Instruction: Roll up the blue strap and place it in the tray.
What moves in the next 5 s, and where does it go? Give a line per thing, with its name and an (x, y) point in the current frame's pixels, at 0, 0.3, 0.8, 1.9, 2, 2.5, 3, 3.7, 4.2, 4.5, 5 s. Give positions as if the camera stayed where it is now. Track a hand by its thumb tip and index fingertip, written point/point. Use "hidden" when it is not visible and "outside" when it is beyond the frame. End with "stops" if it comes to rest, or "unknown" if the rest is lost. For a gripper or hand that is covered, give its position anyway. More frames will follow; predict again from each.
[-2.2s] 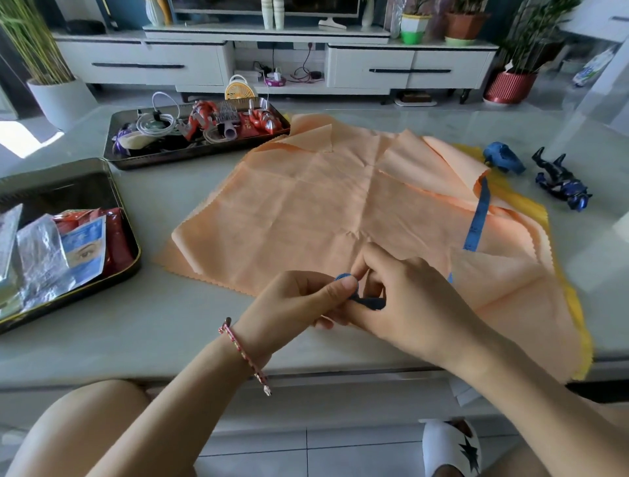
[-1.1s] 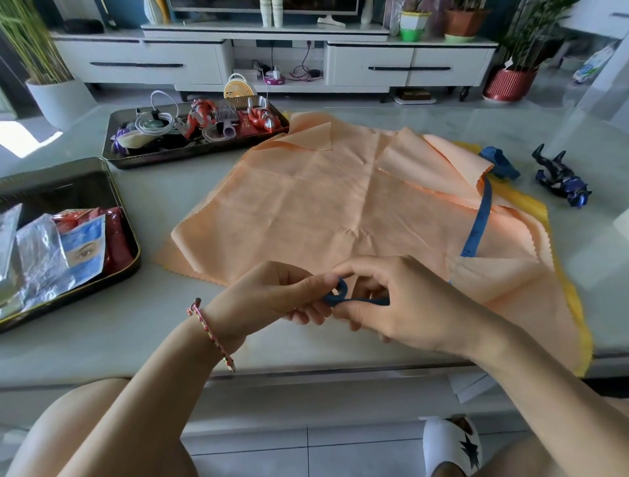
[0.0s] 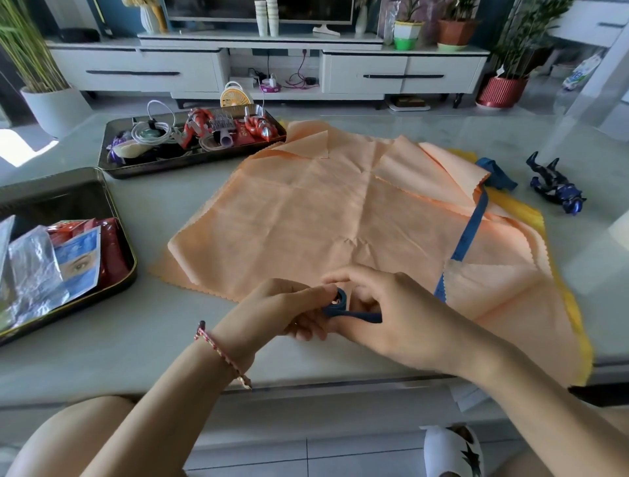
blue measuring tape strap: (337, 305) (340, 297) (330, 287) (329, 289) (338, 291) (336, 292) (327, 299) (333, 301) (331, 317) (341, 297) (330, 307)
left hand: (339, 286)/(341, 317) (339, 273)/(346, 311) (324, 259)/(335, 303) (328, 262)/(337, 303) (336, 271)/(341, 308) (325, 265)/(340, 306) (332, 272)/(342, 307) (340, 272)/(333, 322) (343, 301)/(334, 331) (344, 280)/(338, 313) (335, 301)/(329, 334)
right hand: (321, 321)/(315, 294) (314, 317)/(349, 293) (320, 305)/(335, 292) (314, 310)/(326, 286) (314, 310)/(341, 288) (317, 312)/(331, 285) (322, 318)/(309, 286) (319, 321)/(319, 294) (322, 341)/(304, 301) (322, 323)/(343, 292) (319, 328)/(304, 300)

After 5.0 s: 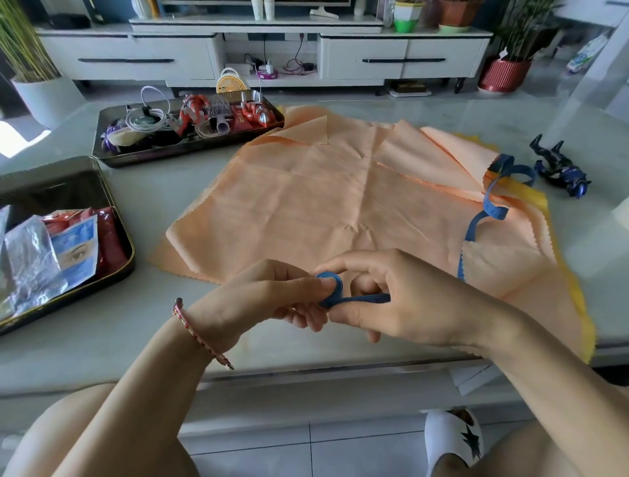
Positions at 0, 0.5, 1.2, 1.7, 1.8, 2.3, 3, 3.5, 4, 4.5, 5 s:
blue measuring tape strap: (332, 291) (339, 288) (332, 289) (332, 281) (335, 291) (338, 283) (336, 292) (339, 277) (343, 279) (329, 283) (331, 298)
left hand: (337, 285)/(331, 318) (344, 281)/(334, 312) (345, 267)/(332, 304) (345, 264)/(333, 303) (345, 275)/(329, 312) (351, 272)/(338, 307) (341, 284)/(329, 315) (339, 267)/(342, 290) (341, 266)/(348, 295) (326, 254)/(337, 294) (339, 274)/(336, 314)
right hand: (321, 312)/(305, 285) (309, 312)/(335, 276) (312, 310)/(311, 270) (315, 302)/(326, 270) (314, 312)/(306, 273) (313, 306)/(326, 268) (316, 317)/(308, 280) (317, 294)/(337, 263) (314, 301)/(341, 268) (316, 304)/(328, 282) (329, 311)/(311, 282)

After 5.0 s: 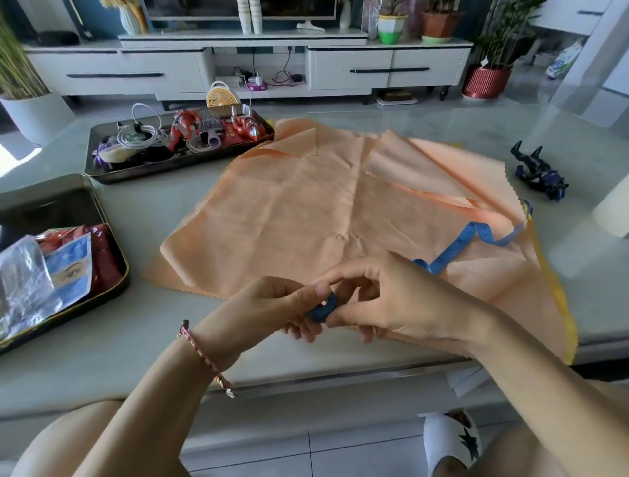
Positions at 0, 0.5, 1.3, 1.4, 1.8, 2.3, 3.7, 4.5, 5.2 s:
blue measuring tape strap: (322, 308) (322, 288) (311, 302) (312, 301) (317, 288) (318, 282) (312, 277) (391, 244) (406, 231)
left hand: (329, 284)/(328, 323) (319, 283)/(332, 276) (310, 295)/(316, 281) (312, 291)/(316, 280) (313, 282)/(314, 275) (312, 278)/(308, 266) (312, 268)/(313, 261) (384, 238)/(385, 235) (405, 229)/(404, 230)
right hand: (321, 320)/(303, 293) (311, 301)/(308, 272) (301, 328)/(283, 296) (305, 325)/(289, 300) (300, 310)/(294, 276) (297, 299)/(313, 272) (298, 294)/(294, 247) (373, 256)/(375, 234) (393, 241)/(410, 224)

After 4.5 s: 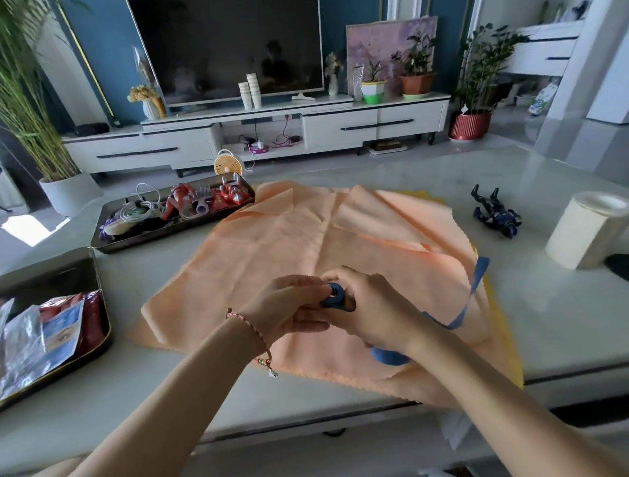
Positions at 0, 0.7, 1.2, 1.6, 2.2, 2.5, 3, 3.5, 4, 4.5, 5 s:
blue measuring tape strap: (334, 296) (353, 282) (347, 292) (356, 294) (353, 298) (361, 283) (361, 293) (363, 286) (368, 299) (369, 290) (366, 284)
left hand: (329, 291)/(330, 288) (351, 281)/(354, 281) (347, 278)/(352, 289) (355, 288)/(353, 288) (355, 289)/(359, 289) (360, 269)/(366, 280) (361, 279)/(364, 291) (362, 277)/(367, 283) (370, 289)/(368, 290) (369, 284)/(368, 285) (369, 281)/(373, 283)
right hand: (316, 309)/(320, 288) (338, 293)/(355, 276) (336, 306)/(352, 295) (341, 307)/(341, 287) (337, 312)/(338, 290) (347, 290)/(367, 280) (346, 306)/(361, 294) (358, 298)/(348, 282) (348, 317)/(349, 292) (348, 303)/(366, 285) (353, 297)/(368, 284)

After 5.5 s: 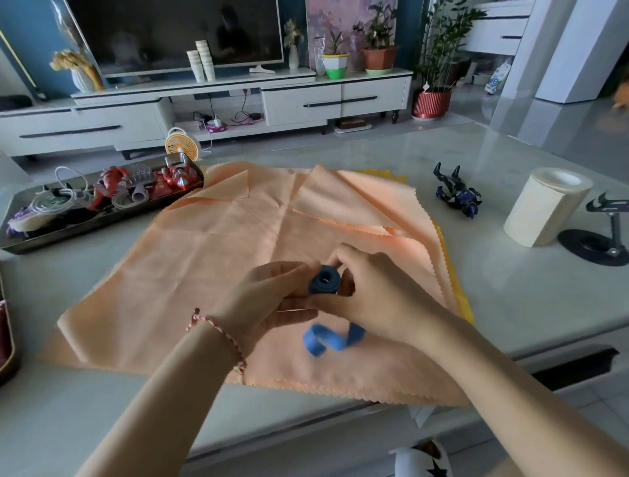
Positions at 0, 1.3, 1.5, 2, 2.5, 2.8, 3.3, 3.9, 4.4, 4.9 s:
blue measuring tape strap: (324, 280) (305, 286) (305, 284) (308, 271) (313, 276) (319, 278) (316, 264) (320, 274) (334, 287) (321, 312)
left hand: (324, 268)/(327, 277) (308, 280)/(312, 271) (306, 276)/(307, 270) (303, 280)/(302, 264) (333, 295)/(305, 253) (309, 277)/(308, 262) (308, 265)/(315, 250) (319, 269)/(328, 275) (331, 281)/(339, 284) (323, 302)/(324, 300)
right hand: (304, 296)/(330, 281) (340, 273)/(321, 275) (339, 266)/(315, 273) (322, 278)/(313, 284) (321, 260)/(331, 297) (321, 264)/(315, 283) (328, 258)/(307, 282) (311, 283)/(311, 263) (316, 302)/(330, 277) (316, 331)/(307, 304)

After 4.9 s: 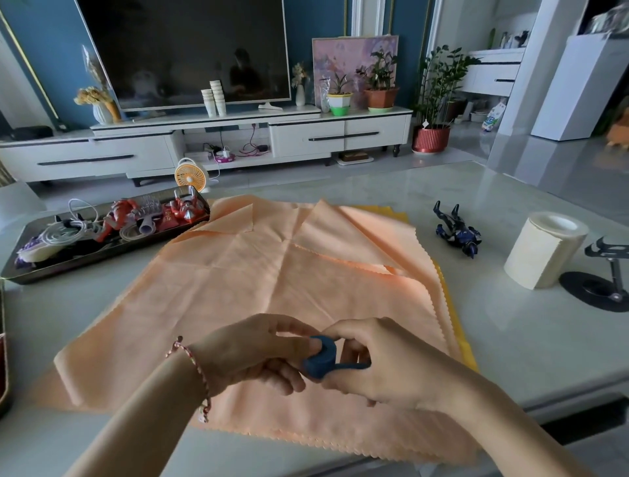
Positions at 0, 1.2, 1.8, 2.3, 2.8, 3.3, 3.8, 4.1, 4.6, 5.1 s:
blue measuring tape strap: (320, 357) (317, 368) (311, 362) (316, 361) (342, 337) (324, 342) (214, 351) (37, 366) outside hidden
left hand: (322, 348)/(324, 342) (315, 353)/(321, 358) (309, 367)/(325, 359) (319, 350)/(322, 349) (347, 332)/(358, 339) (323, 336)/(341, 341) (217, 338)/(208, 348) (28, 350)/(35, 369) outside outside
right hand: (315, 378)/(306, 348) (314, 385)/(307, 361) (300, 385)/(294, 356) (300, 384)/(304, 354) (324, 363)/(349, 331) (309, 371)/(326, 313) (207, 365)/(193, 326) (14, 389)/(2, 367) outside outside

